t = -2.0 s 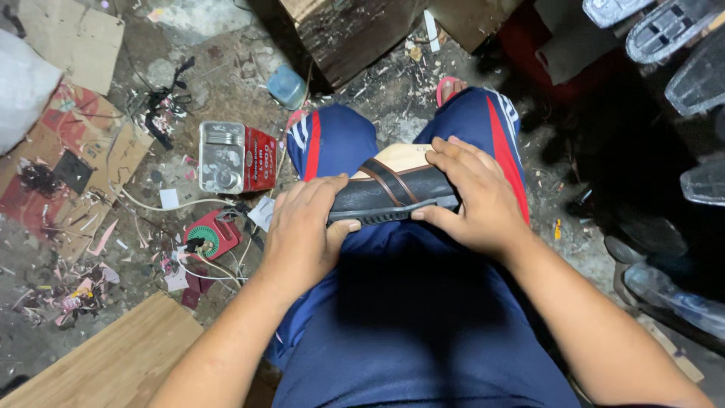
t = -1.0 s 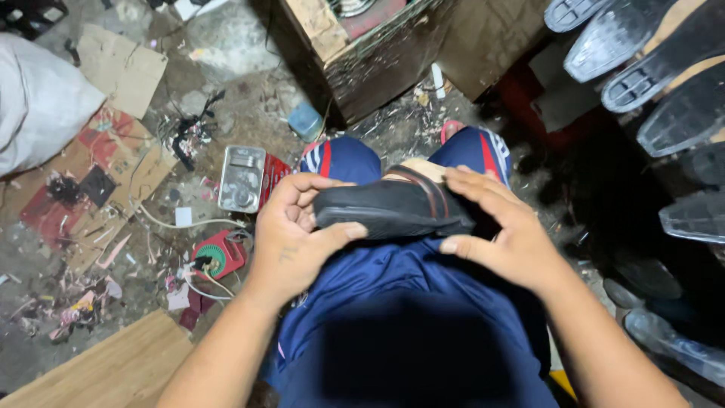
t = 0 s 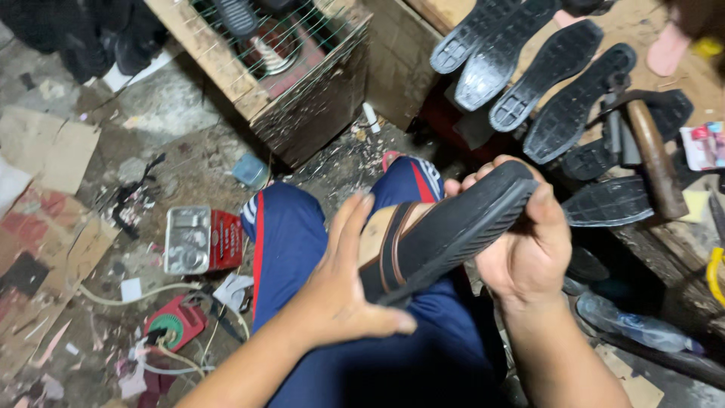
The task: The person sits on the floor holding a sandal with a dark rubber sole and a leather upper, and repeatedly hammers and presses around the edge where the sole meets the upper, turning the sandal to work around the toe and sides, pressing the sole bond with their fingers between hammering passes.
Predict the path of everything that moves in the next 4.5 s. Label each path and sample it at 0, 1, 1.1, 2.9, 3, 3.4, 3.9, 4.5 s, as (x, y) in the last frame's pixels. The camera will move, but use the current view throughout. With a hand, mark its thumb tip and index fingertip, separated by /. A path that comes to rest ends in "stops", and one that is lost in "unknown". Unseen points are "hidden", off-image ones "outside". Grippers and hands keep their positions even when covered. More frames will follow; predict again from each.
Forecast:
black leather sandal with brown strap: (442, 236) (327, 242) (317, 247) (334, 209) (334, 210) (338, 210) (337, 207) (345, 209)
cobbler's hammer with wooden handle: (648, 136) (648, 136) (648, 136) (648, 136) (556, 132) (59, 235) (306, 258) (223, 189)
left hand: (412, 323)/(362, 193) (305, 285)/(300, 235) (303, 287)/(297, 238) (288, 218)/(282, 205) (287, 217)/(282, 203) (292, 218)/(288, 205) (289, 213)/(285, 202) (295, 212)/(291, 201)
right hand: (540, 197)/(497, 165) (365, 241)/(364, 207) (346, 249)/(346, 211) unknown

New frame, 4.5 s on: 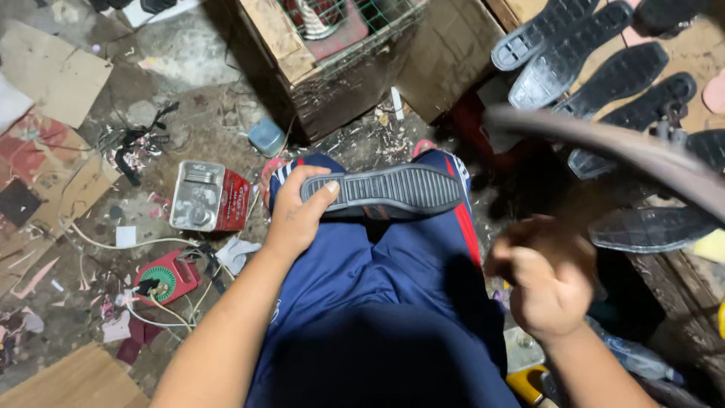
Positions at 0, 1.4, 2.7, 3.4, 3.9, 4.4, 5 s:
black leather sandal with brown strap: (385, 192) (377, 248) (370, 240) (375, 236) (374, 231) (352, 210) (347, 208)
cobbler's hammer with wooden handle: (606, 164) (446, 227) (390, 197) (368, 150) (362, 120) (351, 162) (332, 154)
left hand: (334, 186)/(330, 174) (352, 211)/(352, 193) (353, 208)/(351, 187) (354, 186)/(356, 188) (356, 175)/(359, 184) (328, 132)/(338, 145) (353, 123)/(346, 149)
right hand: (510, 245)/(495, 245) (450, 240)/(448, 239) (407, 230)/(423, 222) (404, 191)/(416, 199) (399, 175)/(410, 175) (388, 211)/(412, 204) (371, 198)/(396, 207)

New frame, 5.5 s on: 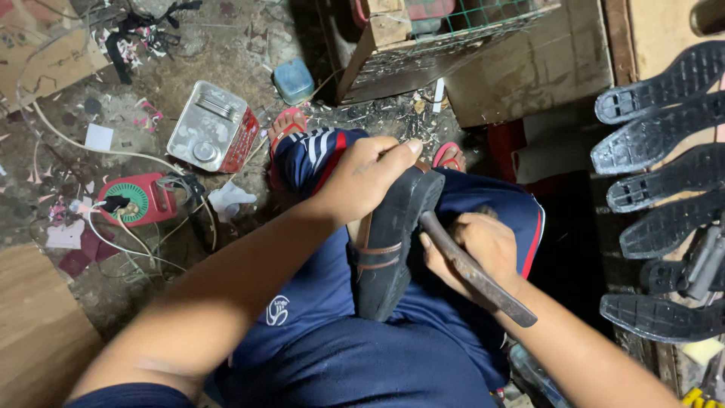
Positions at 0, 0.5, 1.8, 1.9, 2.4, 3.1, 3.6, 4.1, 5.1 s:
black leather sandal with brown strap: (391, 238) (377, 207) (414, 251) (427, 268) (424, 298) (352, 290) (355, 196) (357, 177) (362, 163)
cobbler's hammer with wooden handle: (473, 267) (463, 244) (547, 281) (572, 303) (539, 302) (492, 328) (453, 274) (449, 274) (446, 218)
left hand: (417, 149)/(423, 171) (393, 114)/(404, 140) (423, 284)/(418, 222) (439, 320)/(436, 242) (425, 338)/(438, 267) (316, 272)/(340, 248) (363, 223)/(347, 177) (366, 217)/(316, 157) (369, 201)/(313, 139)
right hand: (424, 235)/(457, 243) (421, 232)/(440, 212) (483, 280)/(503, 283) (495, 299)/(516, 304) (489, 316)/(504, 312) (421, 344)/(456, 337) (401, 289)/(417, 291) (394, 285)/(425, 291) (393, 235)/(417, 241)

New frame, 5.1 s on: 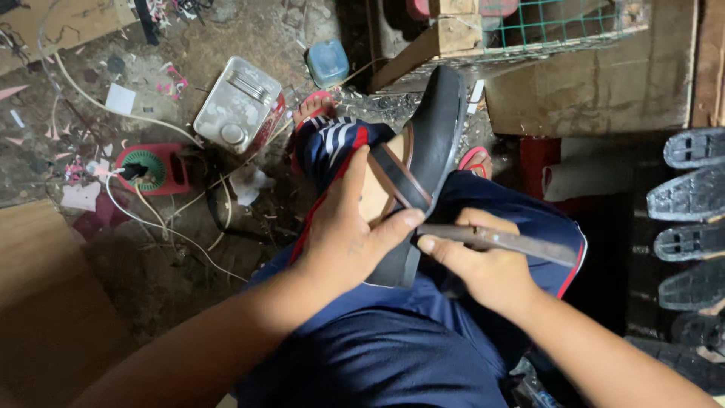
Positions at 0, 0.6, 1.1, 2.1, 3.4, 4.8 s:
black leather sandal with brown strap: (413, 176) (408, 177) (409, 186) (397, 248) (409, 264) (405, 249)
cobbler's hammer with wooden handle: (489, 240) (473, 287) (479, 301) (477, 312) (534, 280) (511, 219)
left hand: (415, 218)/(363, 142) (401, 204)/(385, 153) (400, 202)/(399, 167) (409, 157)/(422, 166) (444, 168)/(440, 184) (428, 136)/(434, 168)
right hand: (429, 249)/(454, 259) (412, 285)/(444, 297) (432, 275)/(450, 284) (417, 306)/(451, 316) (457, 273)/(479, 279) (453, 207)/(484, 220)

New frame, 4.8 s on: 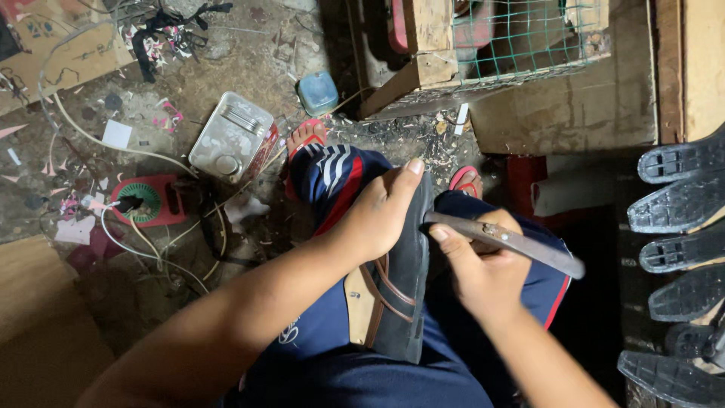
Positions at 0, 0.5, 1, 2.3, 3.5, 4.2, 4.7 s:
black leather sandal with brown strap: (399, 272) (403, 282) (461, 310) (442, 351) (429, 306) (431, 314) (420, 297)
cobbler's hammer with wooden handle: (498, 238) (515, 212) (555, 316) outside (544, 383) (551, 360) (542, 392)
left hand: (415, 163)/(423, 191) (426, 176)/(432, 190) (488, 378)/(446, 259) (430, 407)/(478, 334) (461, 395)/(489, 352) (466, 405)/(482, 362) (453, 392)/(467, 360)
right hand: (443, 229)/(474, 240) (453, 210)/(475, 221) (544, 320)/(535, 322) (509, 405)/outside (493, 382)/(516, 387) (496, 361)/(520, 370) (488, 384)/(512, 393)

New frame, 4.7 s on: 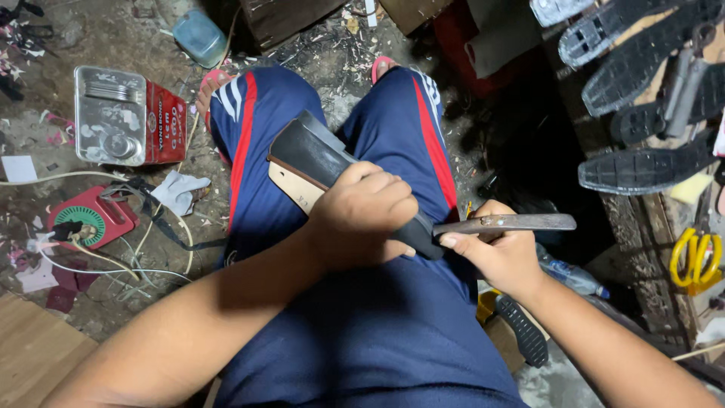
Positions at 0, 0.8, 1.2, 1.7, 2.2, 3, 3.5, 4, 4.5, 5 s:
black leather sandal with brown strap: (338, 179) (366, 204) (347, 182) (345, 185) (344, 185) (362, 205) (368, 196) (358, 198) (363, 190) (355, 189)
cobbler's hammer with wooden handle: (501, 226) (507, 255) (480, 226) (438, 158) (428, 171) (461, 158) (466, 150) (441, 146) (448, 145) (417, 115)
left hand: (405, 256)/(403, 219) (347, 156)/(314, 129) (339, 138)/(306, 122) (338, 129)/(309, 112) (335, 124)/(307, 115) (349, 149)/(314, 126) (349, 129)/(317, 115) (345, 137)/(321, 113) (348, 114)/(325, 109) (347, 113)/(320, 108)
right hand: (450, 241)/(475, 239) (454, 267)/(486, 264) (426, 240)/(455, 236) (389, 203)/(417, 190) (372, 186)/(411, 176) (422, 189)/(438, 181) (427, 186)/(443, 176) (407, 200)/(422, 184) (401, 178)/(427, 162) (369, 166)/(397, 146)

